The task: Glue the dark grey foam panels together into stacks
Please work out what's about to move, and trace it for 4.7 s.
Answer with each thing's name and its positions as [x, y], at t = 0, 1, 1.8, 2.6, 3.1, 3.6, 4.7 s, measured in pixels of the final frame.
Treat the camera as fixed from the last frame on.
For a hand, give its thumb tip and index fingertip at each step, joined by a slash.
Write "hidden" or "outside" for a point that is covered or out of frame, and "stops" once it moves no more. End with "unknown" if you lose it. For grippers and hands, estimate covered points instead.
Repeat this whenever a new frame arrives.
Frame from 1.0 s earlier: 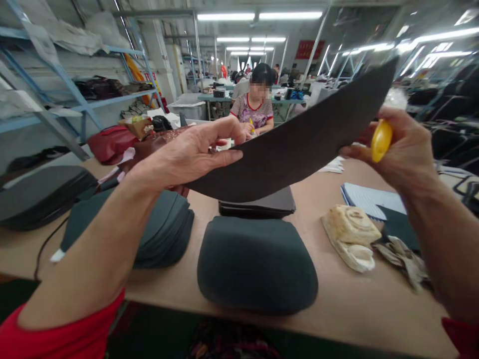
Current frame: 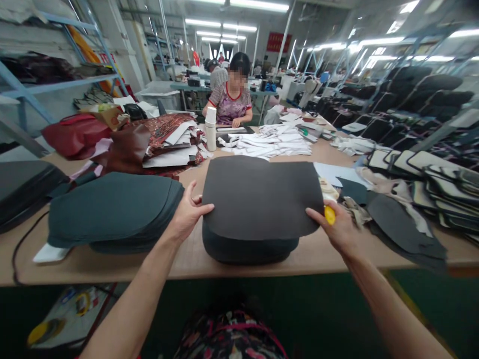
yellow-handled glue brush: [329, 212] [306, 223] [301, 222] [294, 214] [295, 215] [299, 217] [302, 221]
dark grey foam panel: [261, 197] [251, 219] [249, 221] [247, 218] [248, 217] [247, 219] [246, 221]
left hand: [215, 205]/[196, 181] [217, 218]/[196, 199] [215, 221]/[199, 198] [233, 231]/[241, 225] [231, 231]/[243, 227] [230, 233]/[244, 229] [231, 238]/[245, 231]
right hand: [308, 210]/[314, 204] [292, 222]/[298, 210] [288, 226]/[292, 214] [286, 221]/[286, 205] [287, 222]/[287, 206] [286, 223]/[289, 209] [287, 222]/[290, 215]

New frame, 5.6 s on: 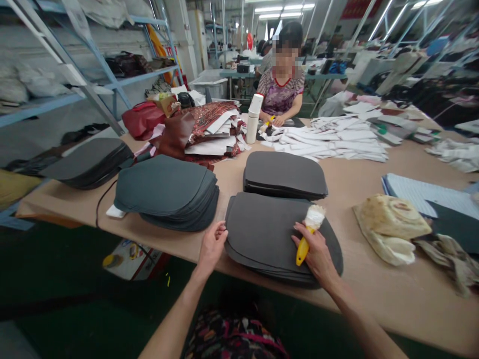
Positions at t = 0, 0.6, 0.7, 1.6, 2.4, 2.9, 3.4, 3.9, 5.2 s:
yellow-handled glue brush: [308, 235] [308, 236] [308, 236] [308, 235] [310, 242] [337, 244] [336, 238] [336, 237] [304, 221]
dark grey foam panel: [275, 235] [276, 234] [276, 233] [276, 235] [279, 239] [281, 235] [280, 216] [296, 213] [285, 222]
left hand: [226, 231]/[226, 223] [232, 224]/[227, 224] [231, 224]/[227, 226] [229, 227]/[227, 224] [254, 220]/[262, 206] [272, 218]/[276, 211] [303, 202]/[305, 203] [307, 199]/[303, 203] [279, 207]/[286, 195]
right hand: [295, 238]/[293, 228] [295, 238]/[294, 230] [295, 238]/[294, 230] [295, 238]/[295, 228] [300, 240]/[296, 234] [322, 240]/[322, 231] [321, 239]/[320, 227] [320, 236]/[319, 229] [297, 224]/[295, 217]

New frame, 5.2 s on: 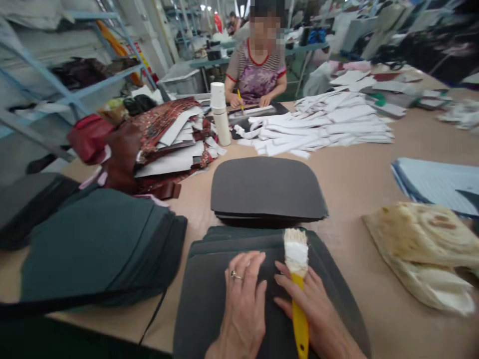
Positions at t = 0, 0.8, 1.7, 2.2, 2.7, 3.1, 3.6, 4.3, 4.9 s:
yellow-handled glue brush: [299, 289] [288, 285] [267, 265] [267, 265] [260, 268] [277, 286] [329, 305] [235, 285] [221, 275]
dark grey foam panel: [266, 309] [234, 306] [225, 302] [225, 302] [233, 301] [238, 311] [255, 312] [234, 334] [222, 317]
left hand: [253, 280]/[261, 257] [181, 310]/[182, 290] [177, 298]/[181, 283] [180, 297]/[184, 285] [222, 307]/[216, 278] [211, 308]/[204, 273] [257, 294]/[242, 259] [192, 271]/[193, 268] [190, 262]/[190, 248]
right hand: [288, 294]/[283, 284] [271, 299]/[267, 284] [256, 273]/[251, 259] [255, 274]/[251, 260] [251, 275]/[245, 261] [263, 285]/[256, 272] [303, 305]/[303, 289] [229, 294]/[219, 285] [215, 281]/[202, 276]

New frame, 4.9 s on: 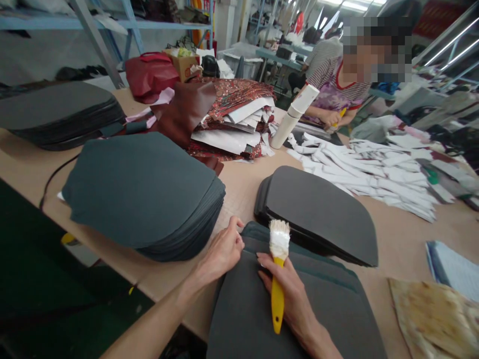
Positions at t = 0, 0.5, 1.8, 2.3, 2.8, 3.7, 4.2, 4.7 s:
yellow-handled glue brush: [278, 271] [278, 269] hidden outside [418, 338] outside outside outside
dark grey foam panel: [278, 313] [277, 313] [293, 332] [294, 338] [298, 334] [299, 329] [301, 315] [301, 322]
left hand: [239, 242]/[244, 230] [242, 250]/[247, 224] [235, 284]/[230, 278] [252, 268]/[253, 264] [248, 263]/[241, 255] [242, 284]/[230, 246] [240, 287]/[224, 261] [243, 290]/[218, 254]

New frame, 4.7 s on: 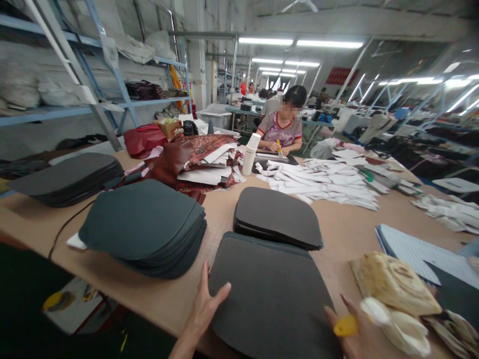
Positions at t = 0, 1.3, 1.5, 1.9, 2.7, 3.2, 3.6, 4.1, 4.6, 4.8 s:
yellow-handled glue brush: [355, 322] [337, 293] [340, 292] [337, 289] [339, 314] [236, 268] [192, 220] [337, 282] [419, 293] [349, 229]
dark grey foam panel: [268, 297] [264, 285] [268, 275] [269, 267] [266, 287] [266, 287] [266, 287] [266, 287] hidden hidden
dark green panel: [137, 216] [137, 216] [137, 216] [137, 216] [137, 216] [130, 217] [127, 219] [271, 276] [277, 293] [279, 253]
left hand: [220, 276]/[203, 259] [257, 279]/[268, 270] [258, 276]/[268, 268] [259, 278]/[268, 267] [213, 237]/[214, 221] [147, 236]/[157, 231] [150, 246]/[158, 233] [216, 290]/[228, 300] [252, 300]/[262, 281] [279, 259]/[279, 236]
right hand: [324, 306]/[330, 293] [315, 279]/[327, 273] [323, 282]/[333, 270] [328, 299]/[327, 269] [311, 301]/[313, 285] [220, 268]/[224, 253] [171, 218]/[191, 201] [320, 281]/[329, 258] [393, 277]/[394, 256] [348, 218]/[327, 218]

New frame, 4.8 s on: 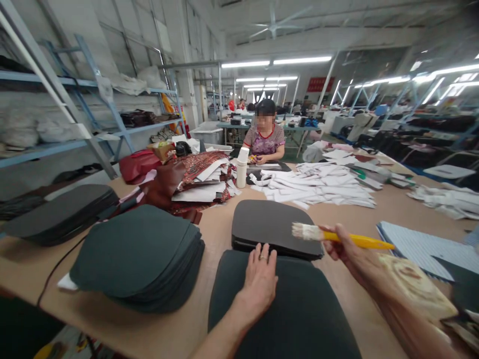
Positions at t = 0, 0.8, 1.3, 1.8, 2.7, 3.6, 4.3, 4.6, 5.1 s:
yellow-handled glue brush: [341, 237] [244, 201] [259, 184] [283, 187] [331, 221] [269, 225] [384, 242] [338, 211] [412, 232]
dark grey foam panel: [275, 224] [275, 224] [275, 224] [275, 224] [275, 224] [275, 224] [274, 219] [269, 207] [317, 185]
left hand: [278, 278]/[276, 252] [263, 249]/[268, 237] [263, 240]/[267, 236] [263, 242]/[269, 233] [251, 237]/[271, 234] [241, 212]/[245, 205] [272, 234]/[275, 222] [259, 214]/[265, 213] [235, 195]/[200, 167]
right hand: [336, 227]/[319, 228] [236, 202]/[238, 205] [251, 183]/[255, 187] [276, 188]/[277, 191] [324, 216]/[324, 222] [260, 222]/[263, 228] [370, 235]/[361, 230] [315, 215]/[326, 200] [371, 215]/[375, 208]

